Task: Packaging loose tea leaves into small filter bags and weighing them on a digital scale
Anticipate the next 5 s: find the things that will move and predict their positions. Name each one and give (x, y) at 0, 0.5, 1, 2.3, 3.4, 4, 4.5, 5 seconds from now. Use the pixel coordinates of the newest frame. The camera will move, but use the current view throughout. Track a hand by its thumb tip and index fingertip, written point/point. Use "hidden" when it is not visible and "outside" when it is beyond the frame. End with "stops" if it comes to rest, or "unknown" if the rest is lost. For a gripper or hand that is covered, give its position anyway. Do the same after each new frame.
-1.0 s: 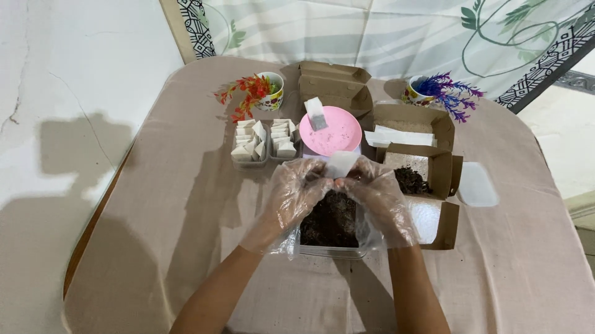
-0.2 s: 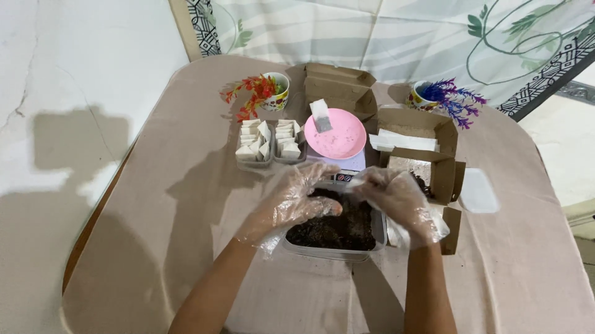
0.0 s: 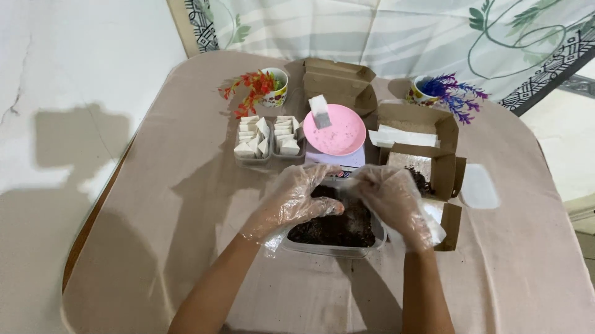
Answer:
white filter bag of tea: (342, 186) (347, 187) (342, 119) hidden (345, 116) stops
white filter bag of tea: (320, 111) (320, 111) (320, 111) (316, 113) (316, 172) (337, 166) (340, 169) (350, 174)
left hand: (341, 211)/(343, 170) (346, 204)/(343, 198) (340, 201)/(320, 214) (339, 208)/(320, 210) (336, 174)/(334, 167) (332, 163)/(331, 163) (342, 165)/(336, 163) (337, 167)/(336, 164)
right hand: (351, 187)/(349, 187) (348, 168)/(354, 170) (343, 112)/(343, 109) (322, 114)/(324, 96) (335, 171)/(337, 168) (342, 162)/(340, 146) (341, 162)/(341, 162) (344, 169)/(342, 170)

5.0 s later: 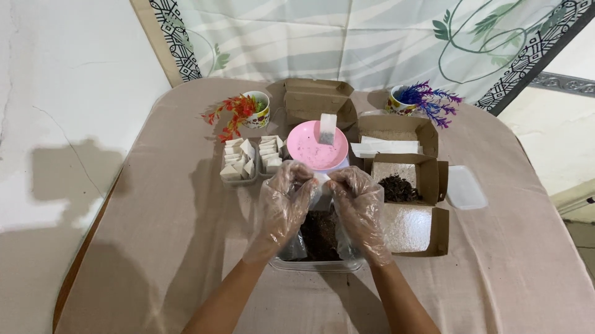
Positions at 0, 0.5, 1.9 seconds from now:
left hand: (317, 181)/(315, 178) (327, 190)/(325, 179) (309, 187)/(315, 180)

